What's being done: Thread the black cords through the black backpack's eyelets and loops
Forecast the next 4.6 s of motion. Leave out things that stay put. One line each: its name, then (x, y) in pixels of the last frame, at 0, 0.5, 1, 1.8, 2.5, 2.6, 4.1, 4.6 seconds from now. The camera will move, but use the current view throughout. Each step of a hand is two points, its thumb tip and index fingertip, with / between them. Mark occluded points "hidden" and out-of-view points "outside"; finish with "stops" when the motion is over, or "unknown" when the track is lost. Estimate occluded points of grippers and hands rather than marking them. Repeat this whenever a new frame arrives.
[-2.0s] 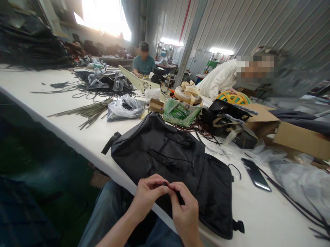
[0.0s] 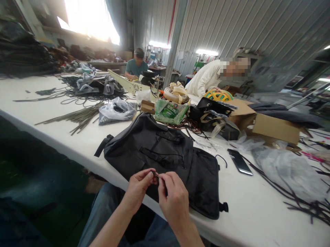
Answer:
left hand: (154, 173)/(155, 170) (155, 172)/(155, 172) (154, 171)/(155, 174) (156, 171)/(157, 174) (157, 171)/(158, 175) (157, 171)/(158, 177) (161, 175)/(164, 177) (160, 172)/(162, 168)
right hand: (163, 180)/(158, 178) (163, 179)/(159, 178) (162, 179)/(158, 177) (163, 178)/(156, 179) (162, 179)/(156, 178) (162, 178)/(156, 180) (164, 179)/(162, 172) (165, 178)/(162, 172)

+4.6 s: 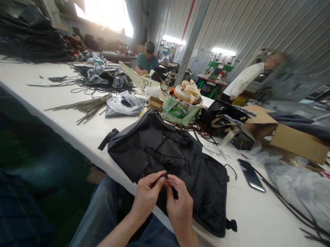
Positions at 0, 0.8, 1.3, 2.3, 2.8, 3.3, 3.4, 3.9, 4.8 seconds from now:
black cord: (167, 177) (168, 178) (166, 178) (166, 184) (165, 184) (189, 169) (195, 167) (210, 163) (189, 161)
black backpack: (168, 163) (168, 163) (168, 163) (166, 162) (163, 164) (162, 163) (163, 163) (166, 168) (172, 171)
left hand: (166, 178)/(167, 173) (169, 179)/(170, 188) (167, 176)/(168, 186) (168, 185)/(171, 185) (166, 185)/(174, 187) (185, 168)/(186, 174) (188, 167)/(189, 173) (200, 173)/(204, 161) (195, 163)/(187, 158)
right hand: (170, 184)/(168, 177) (170, 186)/(170, 184) (169, 183)/(168, 178) (203, 201)/(202, 191) (170, 189)/(163, 185) (200, 172)/(195, 173) (210, 170)/(205, 170) (222, 165)/(216, 164) (190, 166)/(184, 159)

